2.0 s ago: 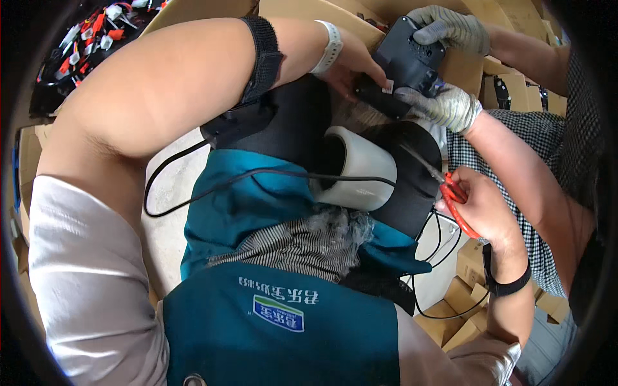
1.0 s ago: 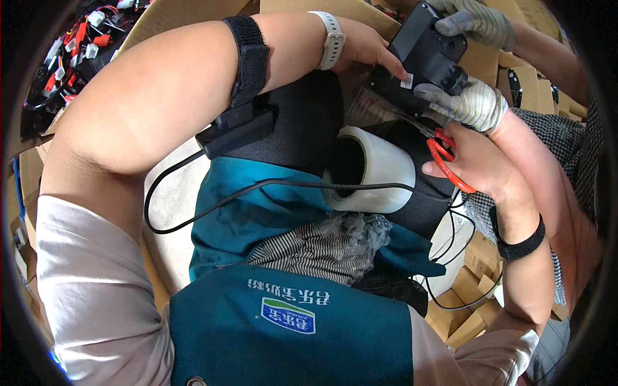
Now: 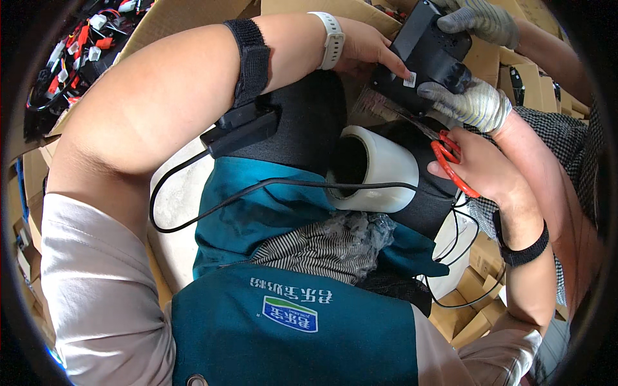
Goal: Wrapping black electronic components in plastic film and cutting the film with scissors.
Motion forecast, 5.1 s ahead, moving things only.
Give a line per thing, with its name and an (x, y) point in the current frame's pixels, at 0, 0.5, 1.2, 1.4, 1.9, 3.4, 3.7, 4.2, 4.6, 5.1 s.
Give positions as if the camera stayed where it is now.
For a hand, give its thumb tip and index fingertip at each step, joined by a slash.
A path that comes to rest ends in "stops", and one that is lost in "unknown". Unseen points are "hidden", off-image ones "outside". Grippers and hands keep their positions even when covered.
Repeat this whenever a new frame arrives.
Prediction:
red-handled scissors: (439, 145) (424, 139) (422, 139) (408, 129) (413, 220) (342, 246) stops
black display unit with bracket: (422, 58) (421, 57) (422, 55) (419, 56) (439, 35) (599, 207) stops
left hand: (414, 77)/(405, 73) (409, 75)/(399, 68) (412, 75)/(402, 68) (411, 77)/(403, 72) (409, 53)/(404, 59) (287, 254)/(298, 229) (337, 137)/(338, 107) (349, 104)/(337, 91) (347, 90)/(338, 82) (358, 92)/(341, 88)
right hand: (432, 166)/(450, 146) (413, 153)/(441, 151) (404, 156)/(439, 154) (395, 145)/(426, 144) (418, 238)/(428, 205) (436, 243)/(446, 225) (424, 183)/(429, 154) (379, 116)/(375, 93) (388, 101)/(391, 99) (428, 176)/(451, 148)

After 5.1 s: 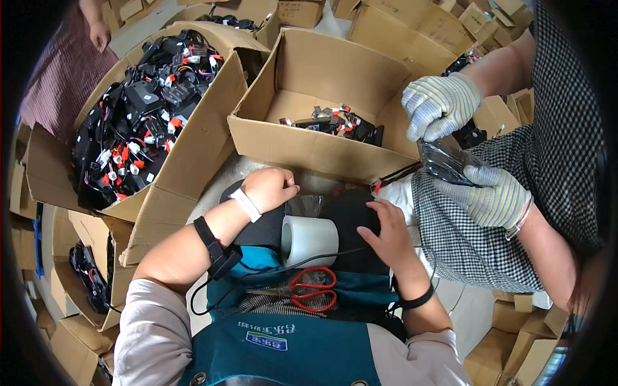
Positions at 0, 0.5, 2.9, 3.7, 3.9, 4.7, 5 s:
left hand: (296, 190)/(287, 190) (294, 186)/(285, 186) (292, 183)/(287, 182) (199, 117)/(195, 113) (164, 135)/(157, 129) (128, 139)/(121, 124) (105, 146)/(83, 141)
right hand: (361, 230)/(372, 203) (353, 220)/(365, 197) (375, 208)/(375, 196) (374, 211)/(371, 204) stops

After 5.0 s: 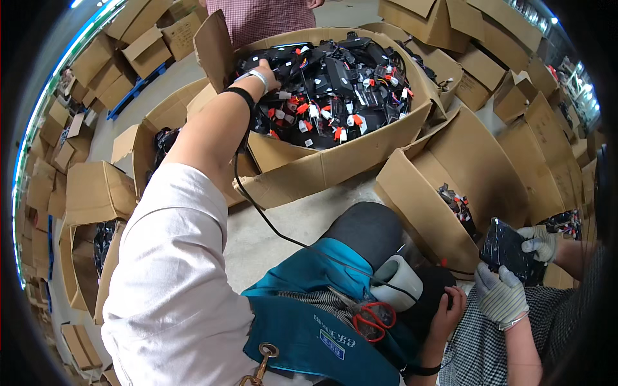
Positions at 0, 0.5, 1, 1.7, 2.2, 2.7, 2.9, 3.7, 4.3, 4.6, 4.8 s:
long black display unit with cable: hidden (254, 109) (270, 71) (307, 135) (413, 297) (423, 281) (407, 280) (414, 272) (476, 256) (475, 247) (472, 247)
left hand: (280, 85)/(260, 64) (277, 91)/(261, 102) (280, 87)/(254, 75) (319, 157)/(271, 86) (381, 303)/(425, 287) (388, 295)/(412, 217) (374, 318)/(408, 278) (391, 300)/(417, 218) unknown
right hand: (445, 295)/(447, 292) (443, 297)/(446, 293) (441, 297)/(445, 292) (425, 301)/(440, 277) (437, 320)/(437, 268) (460, 304)/(449, 278) (451, 298)/(445, 278) (428, 306)/(433, 274) (470, 303)/(476, 272) (470, 293)/(476, 264) (459, 299)/(467, 270)

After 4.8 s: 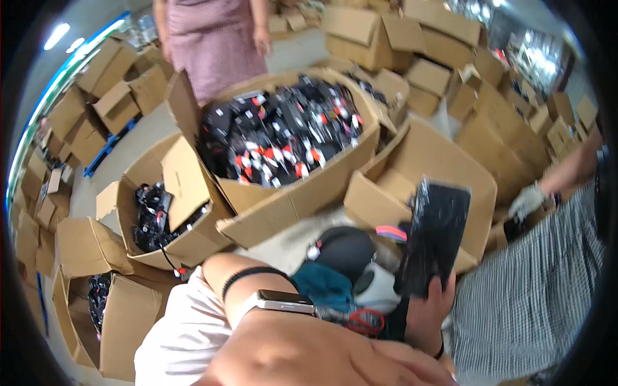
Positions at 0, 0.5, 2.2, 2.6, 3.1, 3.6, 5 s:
long black display unit with cable: (434, 238) (406, 259) (387, 278) (396, 278) (349, 302) (375, 260) (362, 243)
left hand: (326, 384)/(404, 249) (370, 266)/(390, 214) (361, 280)/(371, 251) (357, 304)/(382, 259) (372, 277)/(374, 267) (347, 223)/(349, 208) (387, 280)/(399, 239)
right hand: (433, 284)/(437, 259) (372, 325)/(404, 290) (403, 291)/(395, 269) (414, 286)/(407, 269) (364, 301)/(372, 273) (395, 261)/(388, 247) (379, 265)/(380, 243)

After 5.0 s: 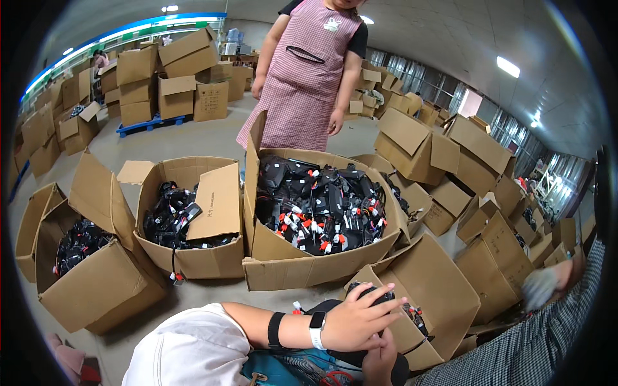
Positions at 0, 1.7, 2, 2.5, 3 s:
long black display unit with cable: (368, 314) (376, 321) (380, 321) (517, 283) (517, 283)
left hand: (381, 343)/(401, 313) (353, 329)/(367, 285) (352, 330)/(374, 304) (356, 324)/(374, 303) (342, 338)/(357, 321)
right hand: (376, 332)/(379, 318) (431, 342)/(426, 324) (355, 330)/(339, 319) (443, 338)/(435, 326) (396, 349)/(407, 339)

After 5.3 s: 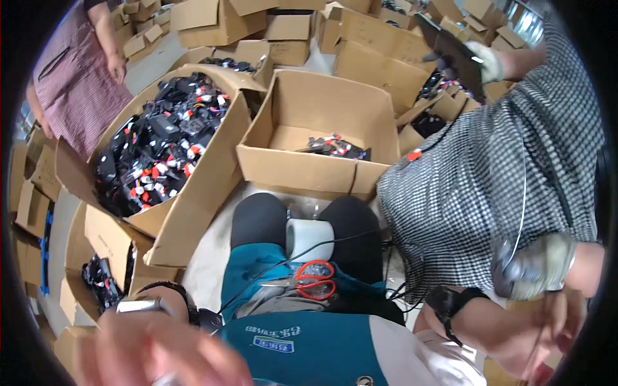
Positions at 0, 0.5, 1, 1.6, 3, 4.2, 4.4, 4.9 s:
left hand: (84, 369)/(104, 347) (280, 199)/(278, 191) (303, 208)/(297, 204) (300, 207)/(300, 207) (304, 155)/(301, 161) (315, 147)/(311, 154) stops

